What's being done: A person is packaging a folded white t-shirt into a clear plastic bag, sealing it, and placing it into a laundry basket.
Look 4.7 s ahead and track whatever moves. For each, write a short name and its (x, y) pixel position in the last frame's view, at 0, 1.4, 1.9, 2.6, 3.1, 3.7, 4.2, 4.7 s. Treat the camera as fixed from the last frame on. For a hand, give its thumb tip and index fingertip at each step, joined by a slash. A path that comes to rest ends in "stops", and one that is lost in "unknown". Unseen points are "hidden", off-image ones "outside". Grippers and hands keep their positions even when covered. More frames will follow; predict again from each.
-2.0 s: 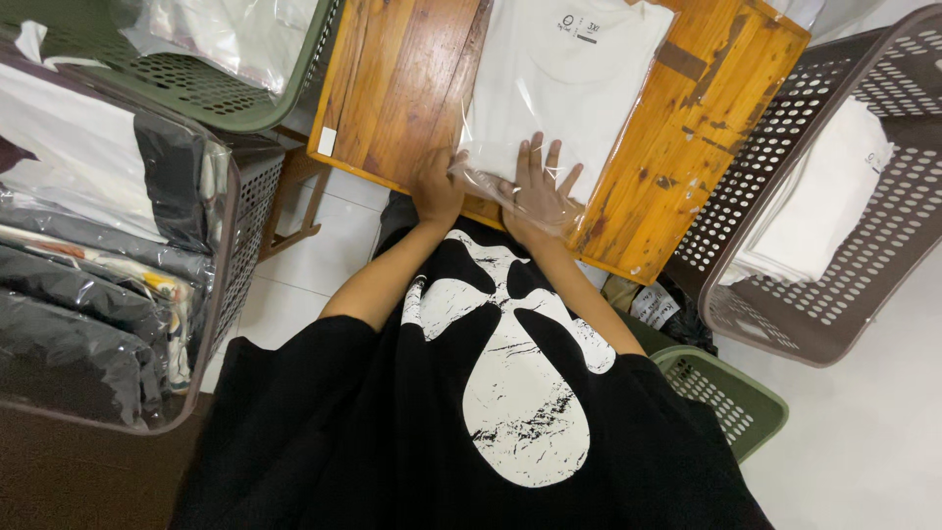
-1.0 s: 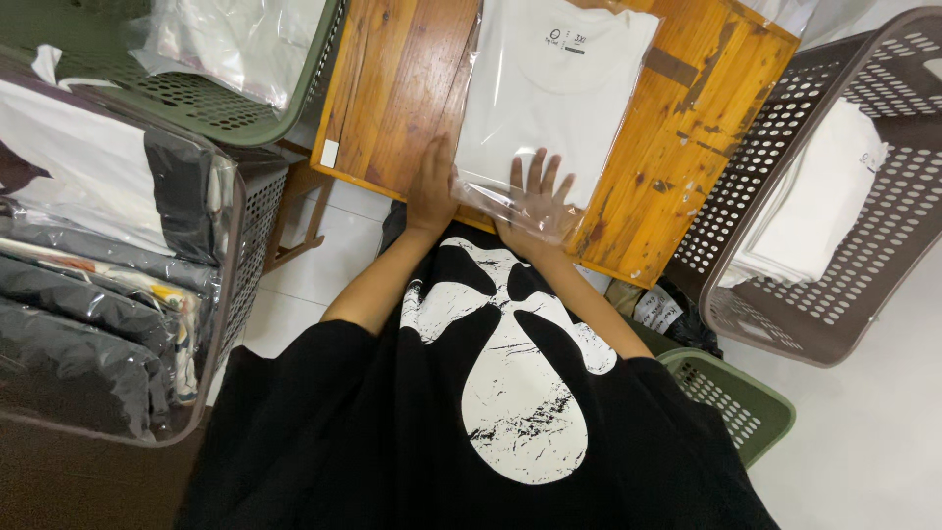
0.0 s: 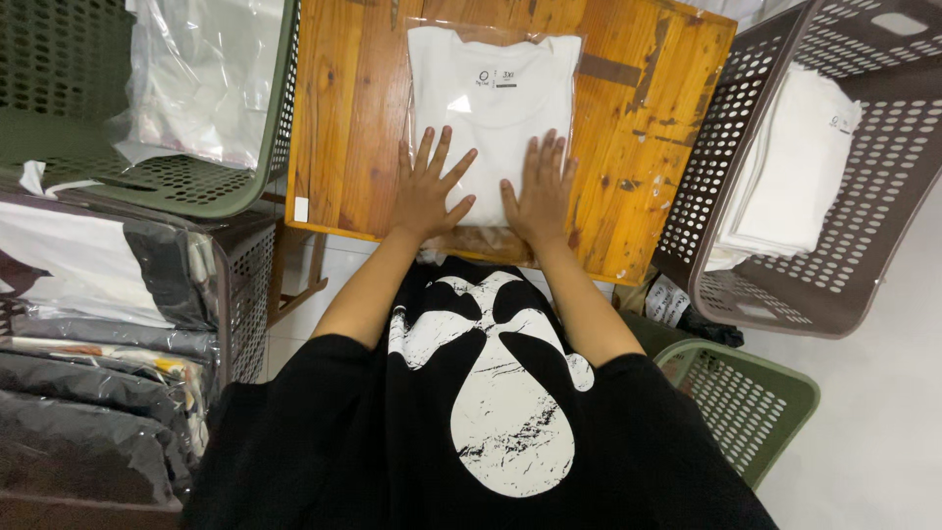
folded white t-shirt in clear plastic bag: (490, 132) (497, 117) (498, 115) (485, 143) (483, 135) (488, 140) (477, 132) (488, 121)
left hand: (474, 198)/(477, 154) (553, 221)/(539, 220) (557, 244)/(545, 233) (451, 136)/(429, 83) (458, 144)/(439, 95) (442, 142)/(401, 93) (484, 201)/(476, 157) (489, 131)/(471, 64)
right hand: (506, 178)/(537, 139) (515, 180)/(495, 156) (500, 175)/(501, 138) (467, 218)/(459, 179) (461, 202)/(462, 156) (521, 257)/(523, 231) (507, 160)/(525, 115) (498, 90)/(531, 37)

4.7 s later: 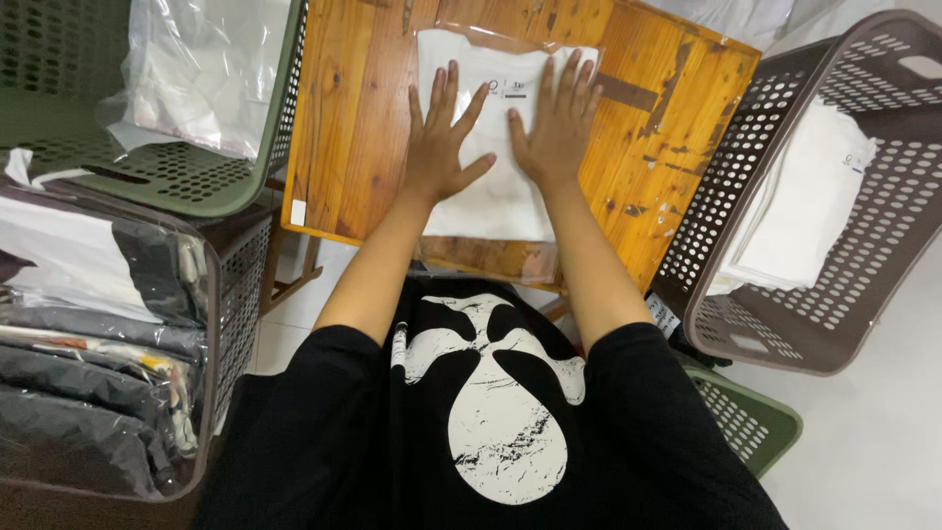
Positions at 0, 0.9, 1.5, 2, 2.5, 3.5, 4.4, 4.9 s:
folded white t-shirt in clear plastic bag: (497, 143) (501, 129) (499, 141) (499, 139) (492, 150) (506, 202) (507, 150) (570, 121)
left hand: (498, 153)/(484, 86) (488, 132)/(487, 85) (418, 193)/(411, 165) (401, 229)/(405, 224) (406, 238)/(398, 214) (401, 218)/(406, 221) (415, 230)/(409, 218) (444, 222)/(451, 194)
right hand: (510, 111)/(548, 60) (511, 153)/(537, 105) (554, 206)/(584, 175) (555, 242)/(561, 236) (546, 268)/(569, 220) (641, 244)/(624, 249) (544, 229)/(537, 201) (551, 242)/(570, 209)

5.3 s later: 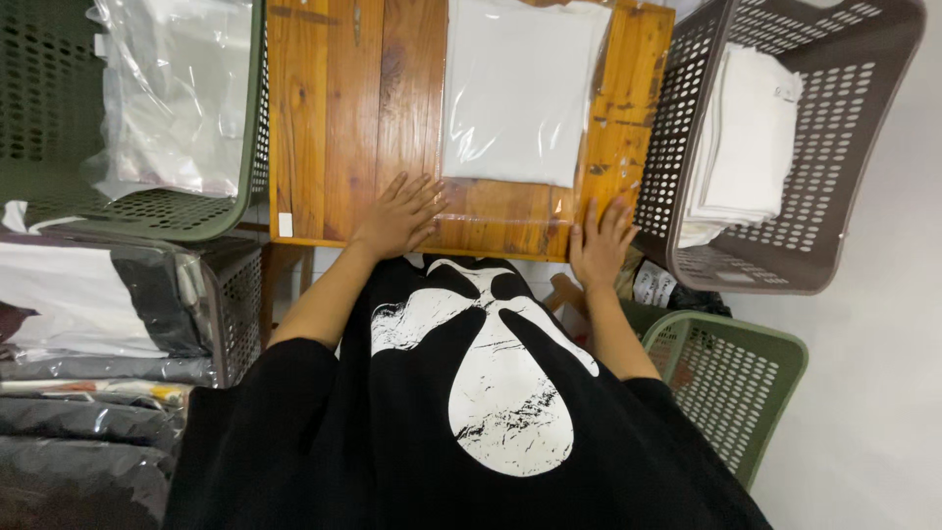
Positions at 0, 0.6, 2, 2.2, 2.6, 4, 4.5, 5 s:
folded white t-shirt in clear plastic bag: (520, 91) (514, 107) (513, 117) (513, 119) (514, 117) (522, 113) (516, 114) (514, 118)
thin clear adhesive backing strip: hidden hidden (504, 216) (504, 216) (507, 218) (550, 233) (623, 265) (598, 252)
left hand: (437, 227)/(450, 199) (416, 241)/(436, 205) (411, 243)/(436, 203) (411, 243)/(437, 203) (412, 245)/(438, 204) (430, 237)/(442, 206) (424, 234)/(432, 205) (424, 196)/(419, 182)
right hand: (575, 226)/(593, 198) (435, 218)/(433, 208) (435, 214)/(437, 212) (438, 216)/(440, 214) (438, 215)/(439, 210) (603, 262)/(607, 259) (702, 307)/(710, 309) (612, 259)/(624, 253)

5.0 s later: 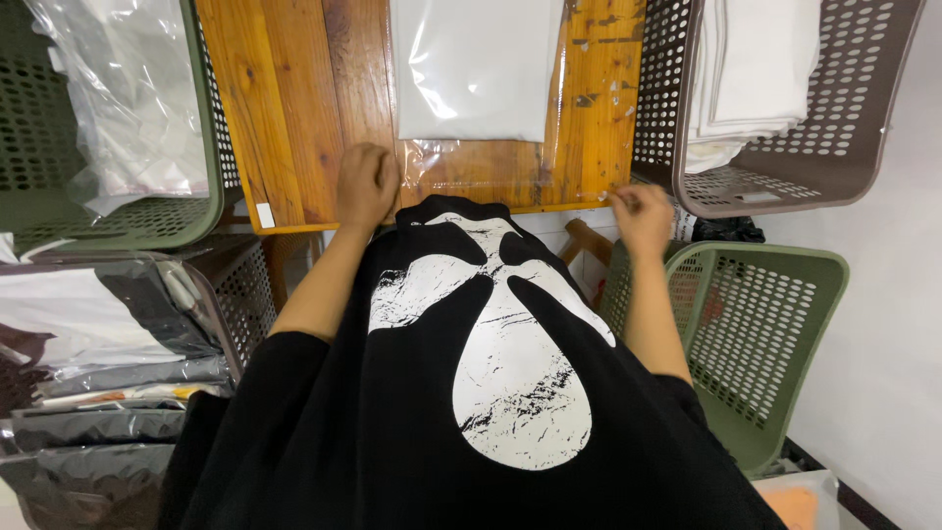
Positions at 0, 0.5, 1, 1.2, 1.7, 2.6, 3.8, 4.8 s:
folded white t-shirt in clear plastic bag: (475, 59) (473, 54) (478, 57) (479, 58) (477, 62) (474, 93) stops
left hand: (395, 164)/(387, 149) (393, 142)/(390, 147) (398, 141)/(387, 143) (404, 144)/(385, 141) (395, 152)/(397, 155) (391, 188)/(400, 169) (390, 154)/(390, 151) (392, 150)/(388, 148)
right hand: (609, 200)/(620, 191) (551, 148)/(552, 150) (562, 153)/(560, 150) (562, 151)/(559, 149) (560, 155)/(558, 157) (550, 199)/(546, 177) (547, 161)/(544, 158) (548, 155)/(547, 155)

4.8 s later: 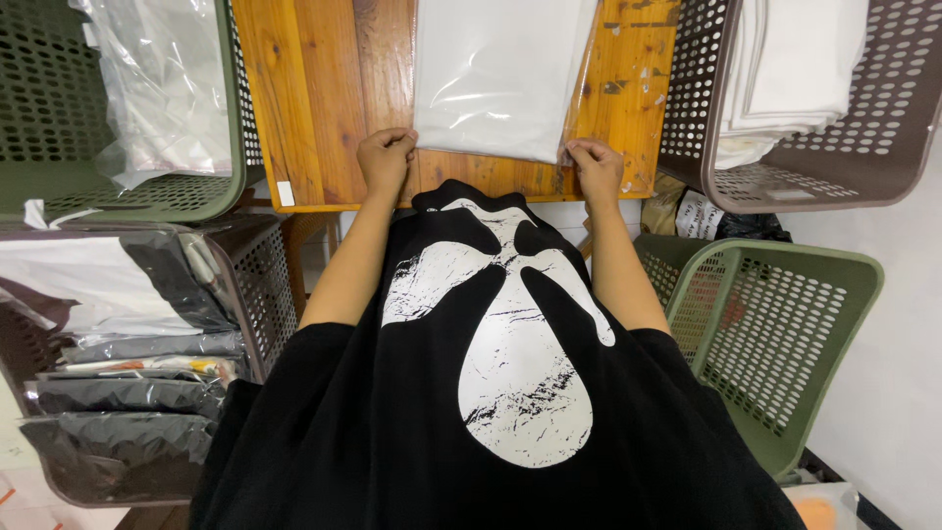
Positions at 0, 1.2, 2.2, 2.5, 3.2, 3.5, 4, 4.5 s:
folded white t-shirt in clear plastic bag: (497, 71) (498, 64) (502, 61) (503, 55) (497, 61) (499, 64) (500, 38) (504, 42)
left hand: (414, 134)/(410, 132) (418, 137)/(409, 136) (474, 158)/(452, 106) (484, 162)/(453, 103) (494, 128)/(485, 81) (493, 128)/(485, 77) (505, 37)/outside (509, 21)/outside
right hand: (572, 144)/(571, 144) (568, 142)/(574, 142) (507, 154)/(541, 107) (511, 155)/(540, 106) (489, 122)/(505, 66) (488, 123)/(504, 68) (504, 31)/outside (502, 31)/outside

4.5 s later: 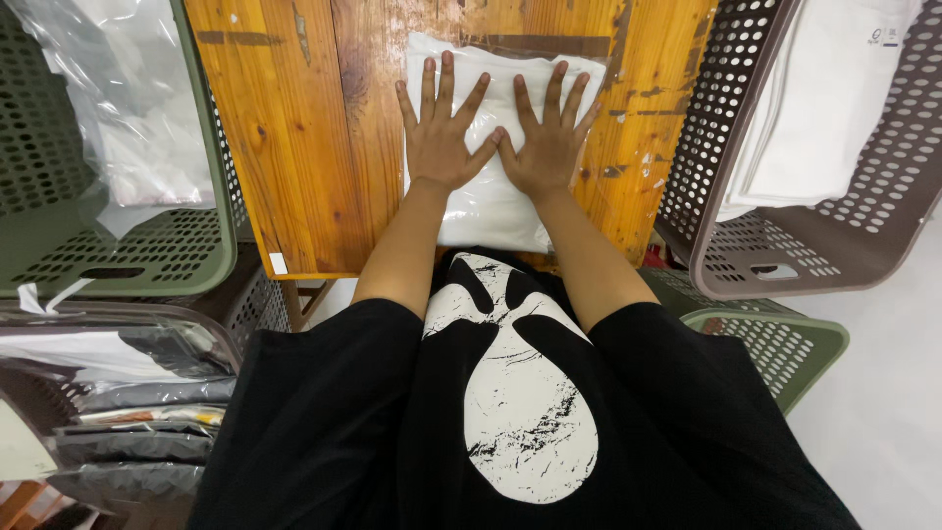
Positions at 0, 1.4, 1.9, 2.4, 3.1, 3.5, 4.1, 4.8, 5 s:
folded white t-shirt in clear plastic bag: (497, 144) (497, 136) (475, 149) (468, 153) (424, 231) (450, 198) (450, 201) (453, 190) (456, 185)
left hand: (503, 129)/(487, 73) (482, 97)/(468, 40) (455, 176)/(453, 134) (424, 232)/(392, 192) (318, 245)/(339, 223) (372, 234)/(335, 204) (392, 226)/(365, 193) (419, 172)/(395, 129) (421, 179)/(394, 132)
right hand: (496, 126)/(519, 76) (516, 118)/(552, 66) (476, 233)/(468, 192) (468, 261)/(462, 216) (502, 259)/(501, 236) (491, 235)/(525, 193) (495, 206)/(521, 166) (484, 164)/(506, 116) (486, 167)/(509, 117)

